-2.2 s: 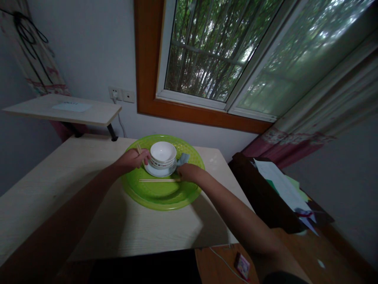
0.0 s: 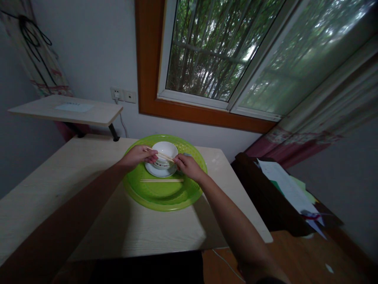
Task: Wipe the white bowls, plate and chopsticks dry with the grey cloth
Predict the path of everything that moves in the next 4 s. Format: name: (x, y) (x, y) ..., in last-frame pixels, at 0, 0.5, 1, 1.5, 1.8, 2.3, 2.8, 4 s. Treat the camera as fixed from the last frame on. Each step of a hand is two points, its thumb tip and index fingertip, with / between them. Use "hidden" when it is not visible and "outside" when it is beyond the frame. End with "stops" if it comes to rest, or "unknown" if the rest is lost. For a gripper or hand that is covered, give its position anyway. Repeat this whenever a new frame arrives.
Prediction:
pair of wooden chopsticks: (163, 155) (162, 155) (164, 157) (164, 156) (163, 156) (162, 158) (160, 168) (161, 181)
left hand: (159, 152)/(157, 157) (158, 150)/(155, 154) (154, 149)/(151, 150) (154, 148)/(151, 149) (152, 149)/(149, 150) (154, 151)/(151, 151) (151, 147)/(149, 149) (153, 148)/(150, 150)
right hand: (174, 160)/(176, 166) (174, 160)/(176, 166) (172, 164)/(171, 162) (173, 162)/(172, 161) (172, 162)/(171, 159) (171, 164)/(170, 162) (170, 173)/(169, 172) (172, 186)/(170, 185)

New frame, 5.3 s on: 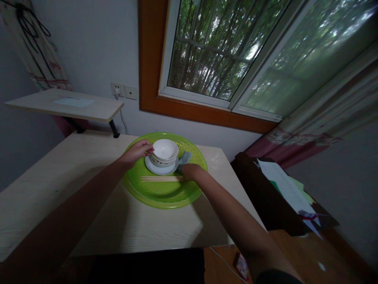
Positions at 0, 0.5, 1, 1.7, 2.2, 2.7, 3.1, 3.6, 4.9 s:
left hand: (154, 146)/(152, 148) (155, 146)/(153, 149) (155, 146)/(153, 150) (155, 176)/(154, 180) (153, 176)/(150, 180) (152, 178)/(153, 182) (152, 175)/(151, 179) (149, 175)/(147, 179) (146, 170)/(146, 173)

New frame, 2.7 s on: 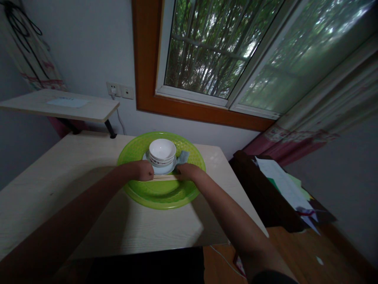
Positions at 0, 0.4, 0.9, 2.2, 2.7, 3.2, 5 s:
grey cloth: (183, 158) (183, 158) (183, 158) (183, 158) (183, 158) (183, 158) (187, 149)
pair of wooden chopsticks: (161, 176) (161, 176) (161, 176) (161, 176) (161, 175) (196, 171) (196, 171)
pair of wooden chopsticks: (161, 179) (161, 179) (161, 178) (161, 178) (161, 178) (196, 173) (196, 173)
left hand: (150, 178)/(150, 182) (149, 175)/(148, 180) (147, 176)/(145, 179) (143, 170)/(144, 173) unknown
right hand: (176, 178)/(178, 175) (176, 178)/(177, 174) (176, 177)/(178, 174) (176, 178)/(179, 174) (177, 176)/(179, 173) (178, 176)/(180, 172) (195, 140)/(197, 142)

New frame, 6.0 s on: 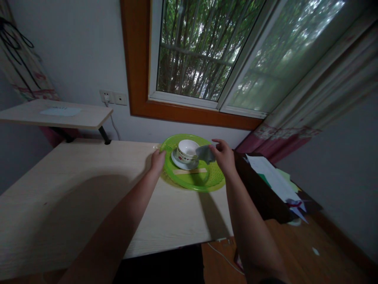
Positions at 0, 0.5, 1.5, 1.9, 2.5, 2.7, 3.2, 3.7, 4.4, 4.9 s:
grey cloth: (206, 154) (172, 157) (129, 174) (143, 186) (148, 163) (156, 167) (136, 181) (148, 154) (146, 182) (149, 165)
left hand: (167, 151)/(167, 148) (162, 154)/(163, 143) (135, 191)/(139, 180) (128, 181)/(135, 172) (108, 176)/(111, 168) stops
right hand: (210, 145)/(212, 141) (179, 147)/(178, 142) (163, 192)/(157, 188) (147, 205)/(143, 190) (137, 176)/(142, 166) (148, 182)/(153, 170) (127, 203)/(127, 190) (134, 162)/(140, 156) (137, 204)/(137, 189) (143, 181)/(144, 171)

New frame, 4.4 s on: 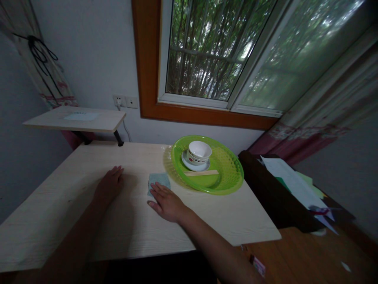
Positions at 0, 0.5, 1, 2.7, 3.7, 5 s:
grey cloth: (158, 184) (161, 167) (169, 182) (142, 153) (164, 164) (152, 173)
left hand: (122, 177)/(124, 170) (122, 177)/(124, 170) (144, 182)/(149, 175) (147, 161)/(153, 156) (167, 171)/(174, 169) (152, 182)/(160, 180)
right hand: (150, 205)/(150, 190) (155, 182)/(155, 172) (178, 200)/(170, 193) (187, 196)/(181, 195) (188, 197)/(182, 195) (190, 196)/(185, 197)

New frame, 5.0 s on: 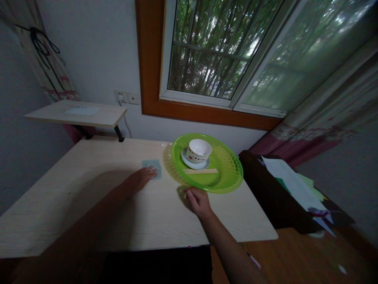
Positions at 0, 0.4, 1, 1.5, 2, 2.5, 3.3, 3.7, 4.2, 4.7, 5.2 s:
grey cloth: (152, 169) (173, 188) (127, 155) (151, 153) (162, 185) (116, 167) (155, 169) (148, 152) (137, 158) (168, 158) (172, 170)
left hand: (151, 178)/(159, 177) (170, 201)/(180, 198) (129, 162)/(134, 158) (154, 160)/(158, 157) (157, 198)/(167, 194) (119, 176)/(125, 170) (154, 179)/(162, 174) (152, 159)/(157, 154) (141, 166)/(145, 163) (174, 166)/(178, 163) (173, 181)/(180, 180)

